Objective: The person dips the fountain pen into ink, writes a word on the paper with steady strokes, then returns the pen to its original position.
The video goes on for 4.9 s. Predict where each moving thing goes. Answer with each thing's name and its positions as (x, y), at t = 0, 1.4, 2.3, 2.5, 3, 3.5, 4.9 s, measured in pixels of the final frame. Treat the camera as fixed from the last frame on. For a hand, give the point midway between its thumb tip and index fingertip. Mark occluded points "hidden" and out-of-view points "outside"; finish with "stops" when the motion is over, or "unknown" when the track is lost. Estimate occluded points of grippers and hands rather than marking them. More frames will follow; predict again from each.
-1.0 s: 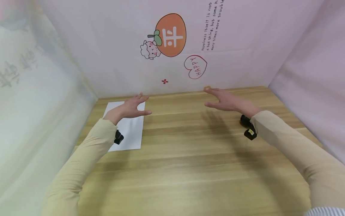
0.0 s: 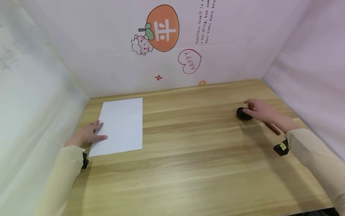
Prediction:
white sheet of paper: (120, 126) (158, 130) (176, 132) stops
dark red fountain pen: (267, 123) (259, 115) (258, 115) (258, 114) (262, 117) (268, 111) (258, 102)
left hand: (108, 131) (146, 134) (165, 138) (166, 138) (165, 137) (164, 135) (162, 131)
right hand: (246, 106) (262, 121) (262, 121) (262, 120) (265, 117) (266, 112) (253, 106)

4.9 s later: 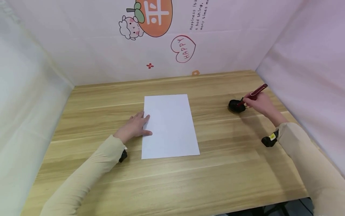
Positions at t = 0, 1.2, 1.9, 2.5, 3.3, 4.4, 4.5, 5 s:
dark red fountain pen: (253, 95) (198, 88) (164, 95) (162, 98) (165, 98) (169, 98) stops
right hand: (247, 99) (192, 91) (160, 98) (157, 101) (159, 101) (164, 101) stops

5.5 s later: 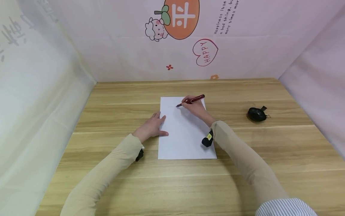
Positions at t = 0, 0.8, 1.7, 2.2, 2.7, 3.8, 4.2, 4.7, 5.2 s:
dark red fountain pen: (191, 101) (192, 100) (195, 101) (197, 101) (198, 101) (201, 101) (203, 101) stops
right hand: (186, 103) (187, 103) (190, 103) (192, 103) (193, 103) (195, 103) (197, 103) stops

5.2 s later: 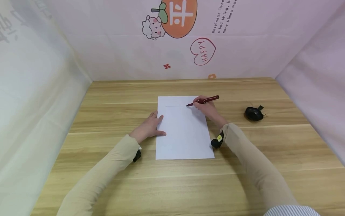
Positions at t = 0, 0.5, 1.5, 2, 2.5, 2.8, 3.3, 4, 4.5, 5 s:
dark red fountain pen: (203, 101) (206, 101) (210, 102) (213, 102) (215, 102) (216, 102) (219, 102) (220, 103) (220, 100) (195, 91)
right hand: (197, 103) (200, 103) (204, 103) (206, 103) (208, 103) (210, 103) (212, 103) (213, 103) (212, 100) (191, 93)

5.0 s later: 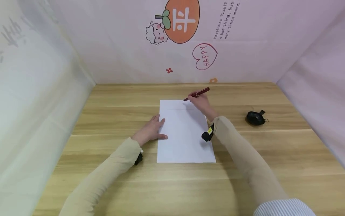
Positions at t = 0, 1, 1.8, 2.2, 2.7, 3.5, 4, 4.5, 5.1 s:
dark red fountain pen: (197, 94) (197, 98) (198, 101) (199, 102) (199, 104) (199, 107) (199, 109) (199, 110) (199, 112)
right hand: (192, 97) (192, 100) (193, 103) (193, 104) (193, 106) (193, 109) (193, 110) (193, 112) (193, 115)

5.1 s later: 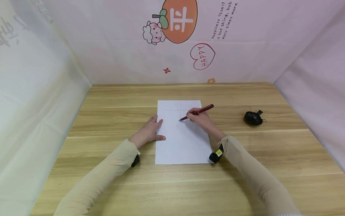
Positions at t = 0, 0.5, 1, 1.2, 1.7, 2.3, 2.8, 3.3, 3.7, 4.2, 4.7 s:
dark red fountain pen: (197, 113) (196, 116) (196, 118) (196, 118) (196, 120) (195, 122) (195, 125) (193, 126) (193, 128) (192, 130) (190, 132)
right hand: (190, 115) (190, 118) (189, 120) (189, 121) (189, 122) (188, 125) (188, 127) (187, 129) (186, 131) (185, 134) (183, 136)

